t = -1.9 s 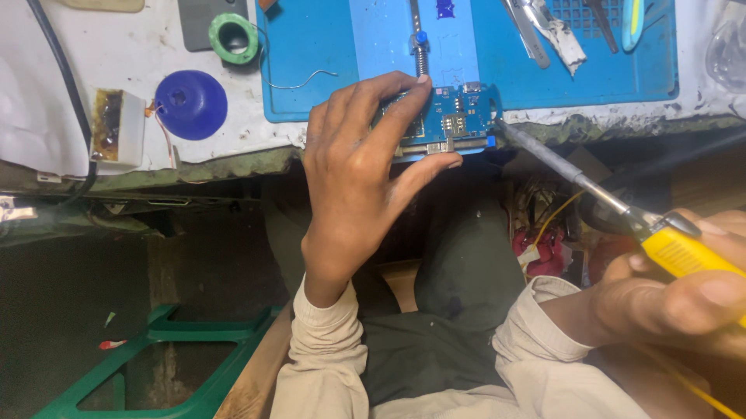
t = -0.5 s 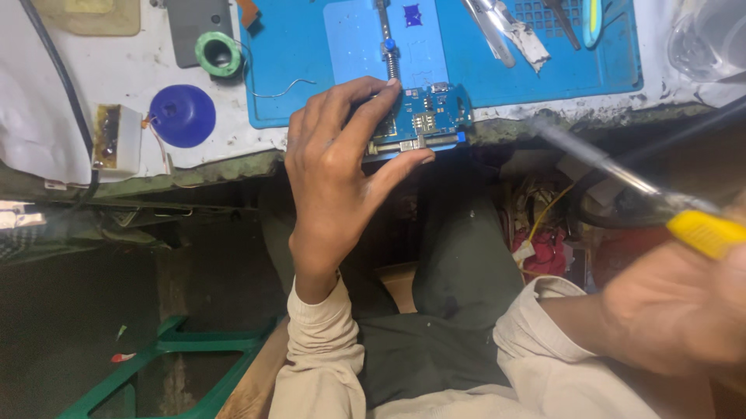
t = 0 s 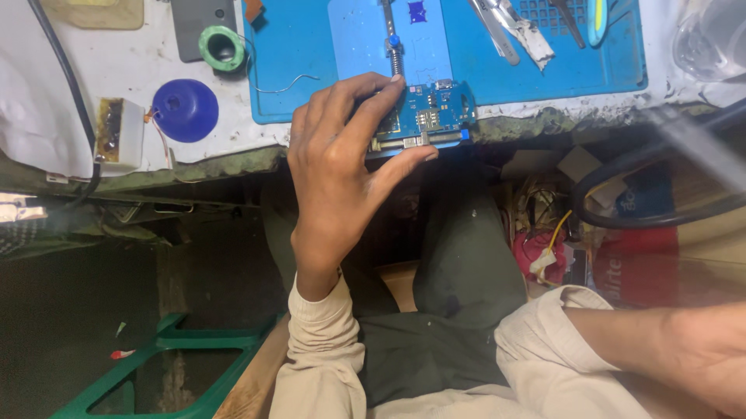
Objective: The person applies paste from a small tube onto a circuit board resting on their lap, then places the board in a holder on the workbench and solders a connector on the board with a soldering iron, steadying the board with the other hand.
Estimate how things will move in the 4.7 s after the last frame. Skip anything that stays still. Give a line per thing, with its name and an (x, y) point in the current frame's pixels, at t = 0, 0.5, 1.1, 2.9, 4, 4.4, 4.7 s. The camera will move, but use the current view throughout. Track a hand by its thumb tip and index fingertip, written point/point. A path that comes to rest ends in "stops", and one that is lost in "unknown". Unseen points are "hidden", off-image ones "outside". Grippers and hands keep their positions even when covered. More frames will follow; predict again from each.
yellow-handled soldering iron: (661, 211) (656, 219) (610, 200) hidden (649, 207) stops
left hand: (429, 152)/(397, 84) (432, 154)/(397, 85) (433, 159)/(397, 87) (439, 159)/(402, 88) (394, 155)/(354, 96) (418, 160)/(361, 82) (406, 161)/(354, 86)

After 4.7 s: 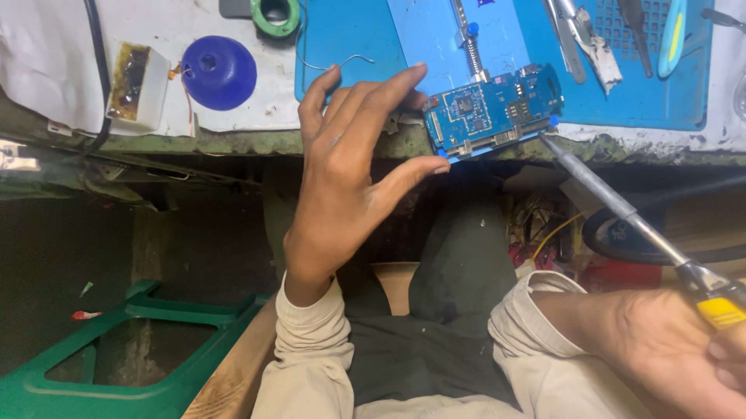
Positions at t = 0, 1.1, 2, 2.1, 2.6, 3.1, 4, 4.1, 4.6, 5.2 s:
yellow-handled soldering iron: (662, 243) (690, 247) (609, 213) (610, 210) (608, 213) (595, 184) (623, 219) stops
blue circuit board: (493, 107) (527, 119) stops
light blue circuit board holder with screw clamp: (472, 56) (499, 73) (498, 72) (498, 72) (498, 72) (498, 72) (498, 72) (498, 72) (498, 72) (505, 69)
left hand: (446, 166)/(413, 78) (459, 125)/(459, 112) (453, 148)/(458, 132) (451, 149)/(457, 133) (448, 147)/(458, 128) (453, 146)/(459, 128) (460, 151)/(463, 129) (459, 151)/(463, 128) (484, 186)/(454, 148) (489, 186)/(464, 166)
right hand: outside/(744, 368) outside/(733, 373) (717, 300)/(738, 354) (741, 295)/outside (720, 284)/(725, 309) (712, 282)/(716, 308) (724, 317)/(739, 347) (725, 317)/(741, 357) (731, 320)/outside (724, 285)/(730, 337)

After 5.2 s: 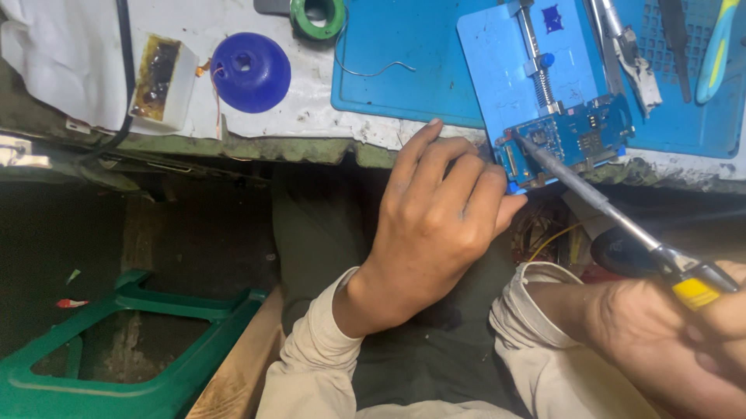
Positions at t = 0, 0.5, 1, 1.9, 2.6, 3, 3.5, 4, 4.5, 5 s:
yellow-handled soldering iron: (638, 233) (639, 219) (628, 217) (648, 209) (651, 209) (654, 202) (681, 181) (681, 176) (733, 202) (714, 230)
left hand: (514, 202)/(491, 180) (510, 192)/(491, 174) (515, 188)/(496, 163) (523, 179)/(496, 170) (527, 179)/(497, 176) (528, 179)/(497, 175) (531, 174)/(505, 164) (530, 172)/(504, 165) (525, 178)/(490, 171) (434, 156)/(434, 145)
right hand: (735, 310)/(737, 361) outside outside outside outside outside outside outside outside outside

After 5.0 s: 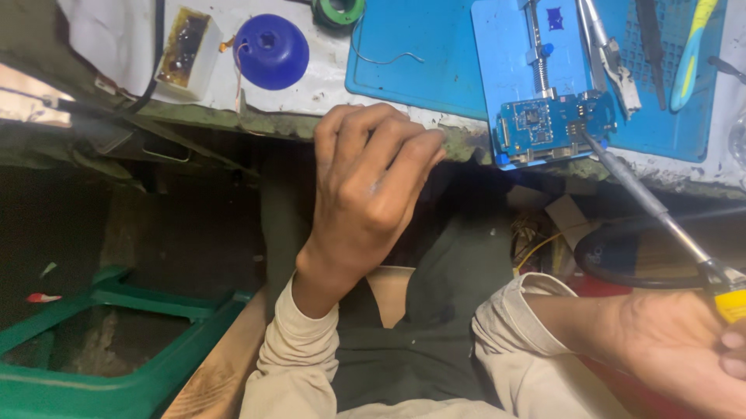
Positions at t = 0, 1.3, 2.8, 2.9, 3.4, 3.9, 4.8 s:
yellow-handled soldering iron: (685, 241) (609, 256) (598, 258) (599, 258) (594, 238) (593, 241) (595, 250)
left hand: (433, 149)/(434, 136) (486, 169)/(460, 136) (458, 164)/(443, 139) (466, 170)/(445, 141) (464, 168)/(453, 143) (453, 162)/(450, 144) (451, 165)/(442, 147)
right hand: outside/(727, 351) (724, 413)/(660, 382) (705, 408)/(655, 374) (699, 409)/(647, 376) (692, 413)/(652, 374) outside/(652, 380) outside/(651, 384)

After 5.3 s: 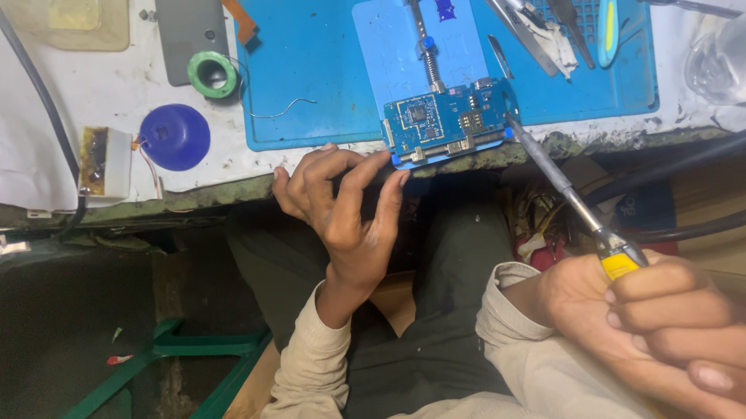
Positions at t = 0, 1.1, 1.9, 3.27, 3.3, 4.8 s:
yellow-handled soldering iron: (586, 215) (628, 182) (631, 138) (614, 144) (614, 142) (621, 134)
left hand: (403, 172)/(385, 158) (408, 166)/(392, 154) (407, 160)/(391, 145) (412, 147)/(390, 131) stops
right hand: (743, 404)/(672, 343) outside/(732, 306) outside/(732, 243) outside outside outside/(745, 211)

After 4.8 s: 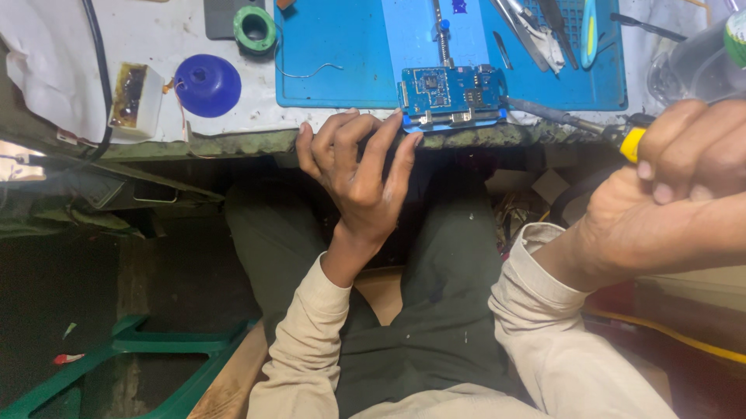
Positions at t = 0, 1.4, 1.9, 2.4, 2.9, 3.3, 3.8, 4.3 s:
yellow-handled soldering iron: (594, 128) (594, 169) (596, 165) (596, 167) (594, 165) (586, 127) (597, 160) (567, 176)
right hand: outside/(692, 194) (737, 258)/(676, 266) (708, 261)/(673, 267) (730, 267)/(672, 267) (743, 266)/(677, 260) (743, 194)/(688, 203) (728, 262)/(674, 263) (599, 260)/(654, 276)

